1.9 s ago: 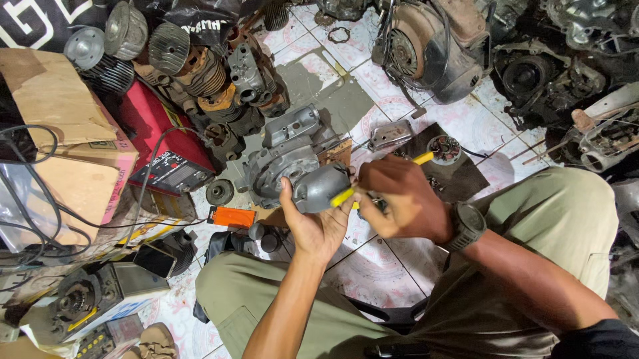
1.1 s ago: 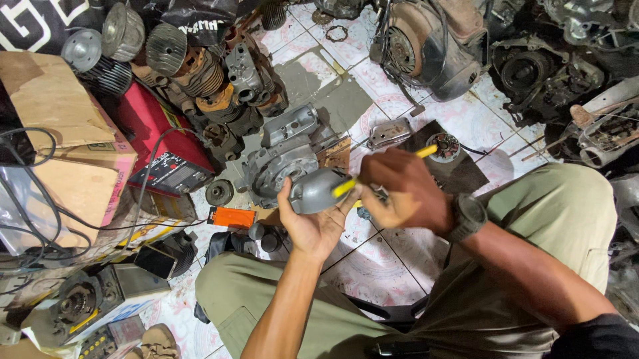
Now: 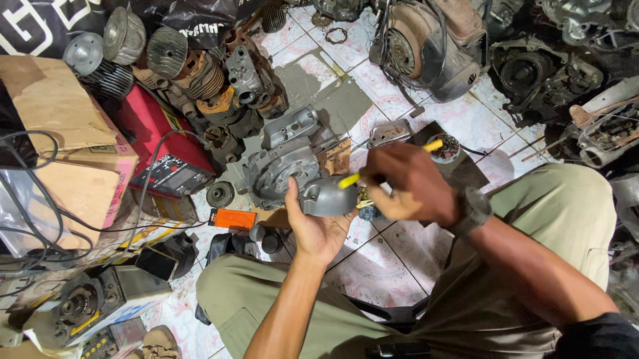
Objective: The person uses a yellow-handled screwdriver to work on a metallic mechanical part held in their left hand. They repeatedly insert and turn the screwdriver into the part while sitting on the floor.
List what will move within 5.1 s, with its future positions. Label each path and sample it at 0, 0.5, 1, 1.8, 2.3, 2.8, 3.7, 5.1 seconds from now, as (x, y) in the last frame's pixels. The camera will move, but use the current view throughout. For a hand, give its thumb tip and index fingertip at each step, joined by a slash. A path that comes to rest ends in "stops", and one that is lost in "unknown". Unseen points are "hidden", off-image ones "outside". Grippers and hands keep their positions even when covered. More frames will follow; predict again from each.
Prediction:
gray domed metal engine cover: (327, 196) (326, 197) (323, 195) (329, 198) (328, 194) (331, 196) (340, 199) (347, 202)
yellow-handled tool: (350, 181) (350, 191) (351, 185) (348, 195) (344, 201) (351, 187) (353, 187) (355, 195)
left hand: (286, 179)/(332, 180) (284, 177)/(333, 184) (287, 176)/(327, 186) (295, 177)/(333, 187) (296, 175)/(334, 186) (297, 174)/(333, 183) (315, 177)/(343, 197) (328, 174)/(352, 201)
right hand: (367, 181)/(372, 181) (365, 189)/(362, 185) (366, 185)/(370, 184) (361, 191)/(361, 193) (355, 199)/(358, 197) (366, 187)/(369, 188) (363, 185)/(373, 186) (369, 193)/(368, 192)

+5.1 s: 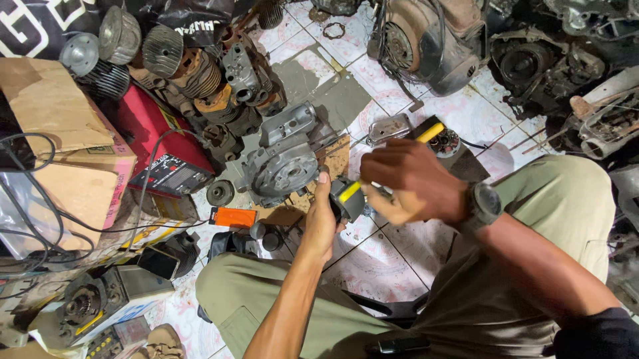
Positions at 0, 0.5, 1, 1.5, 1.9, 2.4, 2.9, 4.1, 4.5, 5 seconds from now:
left hand: (324, 170)/(349, 197) (323, 174)/(345, 192) (327, 169)/(348, 194) (328, 173)/(343, 184) (329, 177)/(341, 183) (323, 176)/(341, 185) (329, 176)/(338, 180) (325, 174)/(342, 191) stops
right hand: (366, 189)/(365, 188) (370, 191)/(370, 192) (371, 188)/(372, 185) (371, 193)/(373, 191) (367, 196)/(369, 195) (375, 186)/(377, 184) (369, 197)/(370, 194) (375, 185)/(379, 184) (373, 184)/(375, 187) (369, 187)/(368, 186)

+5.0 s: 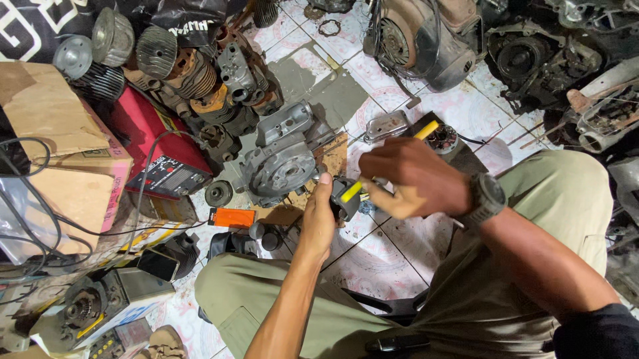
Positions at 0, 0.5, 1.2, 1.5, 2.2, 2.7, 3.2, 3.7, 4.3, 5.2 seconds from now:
gray domed metal engine cover: (343, 197) (342, 196) (339, 195) (337, 195) (335, 195) (333, 197) stops
yellow-handled tool: (352, 191) (354, 190) (349, 203) (348, 204) (344, 213) (353, 190) (343, 212) (353, 190) (346, 202) (344, 205)
left hand: (324, 175)/(342, 186) (323, 176)/(336, 182) (315, 179)/(329, 192) (310, 179)/(323, 191) (311, 180)/(324, 177) (306, 180)/(323, 181) (306, 172)/(329, 174) (304, 172)/(333, 185) stops
right hand: (366, 186)/(365, 185) (370, 189)/(367, 186) (366, 199)/(363, 201) (367, 206)/(366, 203) (362, 206)/(363, 210) (369, 185)/(371, 189) (360, 205)/(361, 209) (367, 186)/(372, 187) (363, 198)/(366, 200) (358, 201)/(363, 205)

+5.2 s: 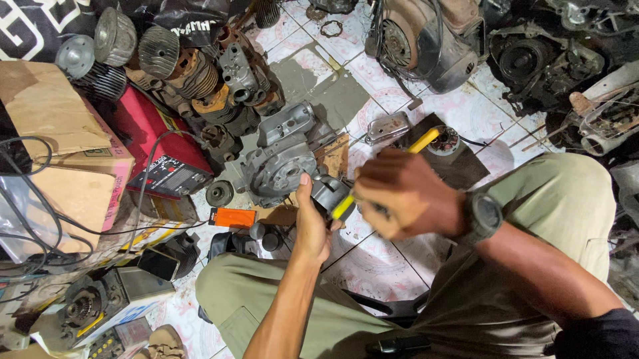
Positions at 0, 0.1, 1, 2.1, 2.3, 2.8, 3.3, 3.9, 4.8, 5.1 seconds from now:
gray domed metal engine cover: (329, 195) (329, 196) (330, 197) (327, 196) (326, 194) (325, 194) (323, 192) (321, 192) stops
yellow-handled tool: (343, 206) (341, 210) (347, 194) (347, 192) (342, 202) (347, 191) (338, 208) (341, 202) (341, 199) (338, 214)
left hand: (301, 173)/(335, 185) (302, 174)/(336, 186) (297, 173)/(334, 184) (293, 171)/(333, 186) (294, 172)/(333, 185) (289, 172)/(331, 185) (290, 172)/(335, 189) (287, 172)/(335, 189) (276, 173)/(331, 190) (277, 176)/(332, 193)
right hand: (358, 203)/(363, 206) (358, 207)/(357, 209) (367, 192)/(367, 193) (362, 190)/(365, 191) (358, 198)/(363, 201) (362, 190)/(361, 187) (357, 205)/(357, 207) (359, 199)/(359, 196) (357, 197)/(357, 197) (356, 209)/(357, 214)

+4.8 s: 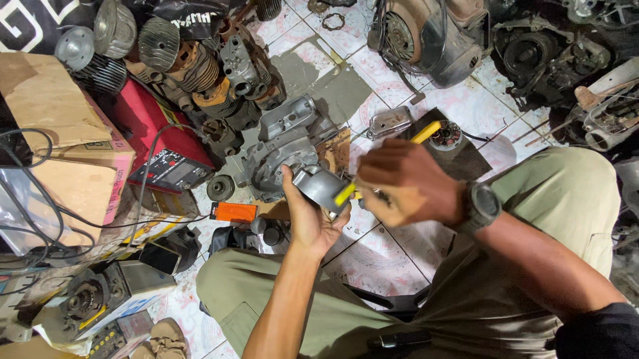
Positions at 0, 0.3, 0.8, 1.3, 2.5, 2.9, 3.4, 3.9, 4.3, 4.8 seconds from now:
yellow-handled tool: (345, 193) (342, 209) (351, 191) (359, 168) (345, 188) (347, 187) (343, 201) (339, 211) (344, 198) (345, 194)
left hand: (279, 167)/(335, 185) (281, 170)/(335, 188) (273, 174)/(334, 190) (265, 182)/(334, 189) (292, 169)/(327, 176) stops
right hand: (362, 192)/(361, 192) (360, 204)/(361, 209) (363, 186)/(373, 190) (378, 164)/(379, 167) (359, 187)/(361, 185) (358, 186)/(369, 185) (353, 197)/(367, 201) (353, 204)/(363, 210) (357, 196)/(364, 194) (357, 192)/(364, 191)

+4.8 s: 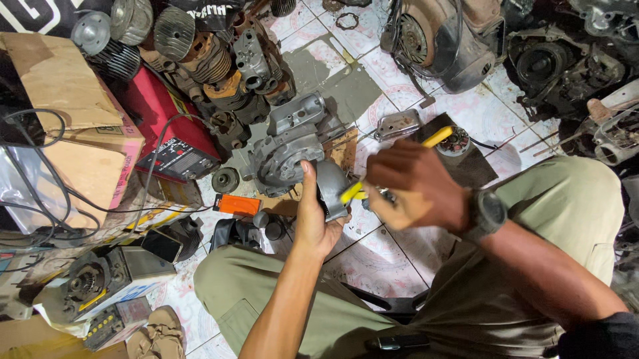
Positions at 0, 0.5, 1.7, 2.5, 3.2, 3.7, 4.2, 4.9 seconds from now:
gray domed metal engine cover: (332, 187) (334, 185) (328, 187) (324, 184) stops
yellow-handled tool: (352, 191) (342, 207) (347, 194) (340, 204) (346, 198) (344, 207) (356, 191) (346, 188)
left hand: (303, 164)/(341, 178) (304, 164)/(342, 178) (299, 167)/(333, 179) (292, 164)/(328, 171) (285, 165)/(315, 161) (285, 168)/(320, 165) (279, 171)/(312, 168) (284, 165)/(323, 166)
right hand: (365, 190)/(372, 189) (357, 205)/(365, 208) (360, 192)/(365, 192) (356, 201)/(364, 206) (358, 193)/(366, 193) (355, 201)/(363, 204) (372, 189)/(372, 187) (356, 187)/(368, 189)

